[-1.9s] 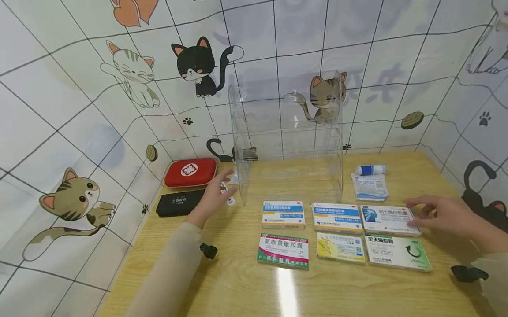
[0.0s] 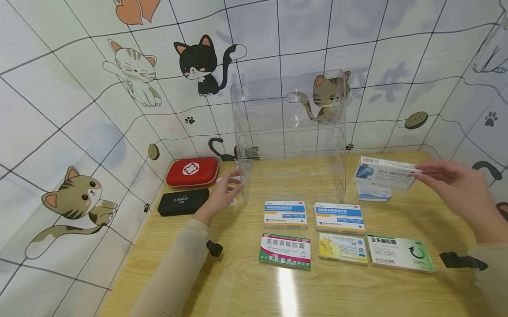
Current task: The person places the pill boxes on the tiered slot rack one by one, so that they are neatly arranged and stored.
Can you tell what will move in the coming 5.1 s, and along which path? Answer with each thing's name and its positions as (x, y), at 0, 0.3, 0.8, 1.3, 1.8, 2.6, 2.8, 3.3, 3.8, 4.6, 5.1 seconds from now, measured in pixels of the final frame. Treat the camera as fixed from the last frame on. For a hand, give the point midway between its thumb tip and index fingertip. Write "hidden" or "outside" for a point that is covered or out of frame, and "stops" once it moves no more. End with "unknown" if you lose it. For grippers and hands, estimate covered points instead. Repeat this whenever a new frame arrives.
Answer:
white pill box with blue head graphic: (386, 173) (362, 132) (308, 87) (269, 81) (259, 89) stops
white and green pill box: (400, 254) (400, 254) (400, 254) (400, 254) (400, 254) (400, 254) (400, 254) (400, 254) (406, 253) (407, 252) (402, 232)
right hand: (420, 170) (395, 131) (337, 83) (293, 72) (281, 80) (331, 145) (351, 166) (384, 209) (415, 247) (430, 251) (433, 225)

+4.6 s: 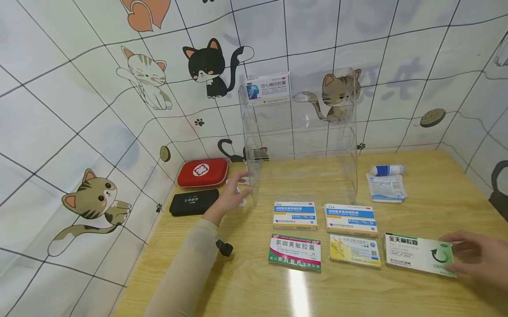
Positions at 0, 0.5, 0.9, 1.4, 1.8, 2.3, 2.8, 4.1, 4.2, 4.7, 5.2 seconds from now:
white and green pill box: (420, 254) (414, 234) (378, 172) (349, 99) (332, 58) (322, 75) (320, 84) stops
right hand: (446, 254) (449, 227) (412, 168) (383, 92) (364, 51) (348, 62) (350, 75) (372, 210) (372, 213) (372, 215) (378, 204)

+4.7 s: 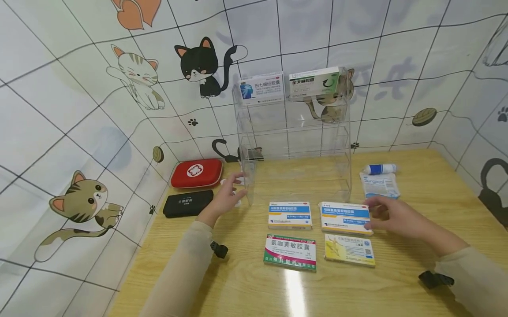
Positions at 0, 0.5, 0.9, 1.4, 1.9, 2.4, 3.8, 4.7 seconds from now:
white pill box with blue and orange stripes: (345, 217) (346, 211) (332, 176) (297, 124) (276, 107) (265, 116) stops
yellow and white pill box: (349, 249) (349, 249) (349, 249) (349, 249) (349, 249) (349, 249) (349, 249) (349, 235)
right hand: (366, 214) (371, 203) (361, 171) (325, 117) (298, 99) (288, 105) (358, 236) (369, 225)

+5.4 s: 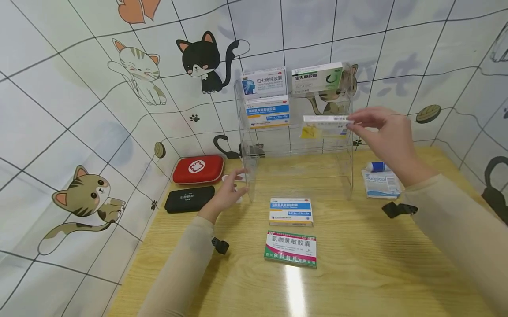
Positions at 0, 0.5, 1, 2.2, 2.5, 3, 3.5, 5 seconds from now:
yellow and white pill box: (325, 127) (320, 92) (316, 107) stops
white pill box with blue and orange stripes: (291, 211) (291, 211) (291, 211) (291, 211) (290, 211) (290, 215) (290, 214) (271, 139)
right hand: (352, 122) (344, 83) (336, 96) (314, 200) (311, 211) (310, 212) (312, 203) (296, 134)

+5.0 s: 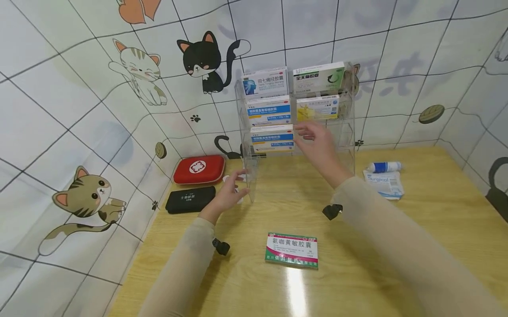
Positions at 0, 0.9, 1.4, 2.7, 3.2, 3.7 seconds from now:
green, pink and white pill box: (291, 250) (291, 250) (292, 250) (319, 136) (322, 121) (321, 134)
right hand: (297, 135) (314, 244) (315, 250) (350, 130) (351, 115) (347, 127)

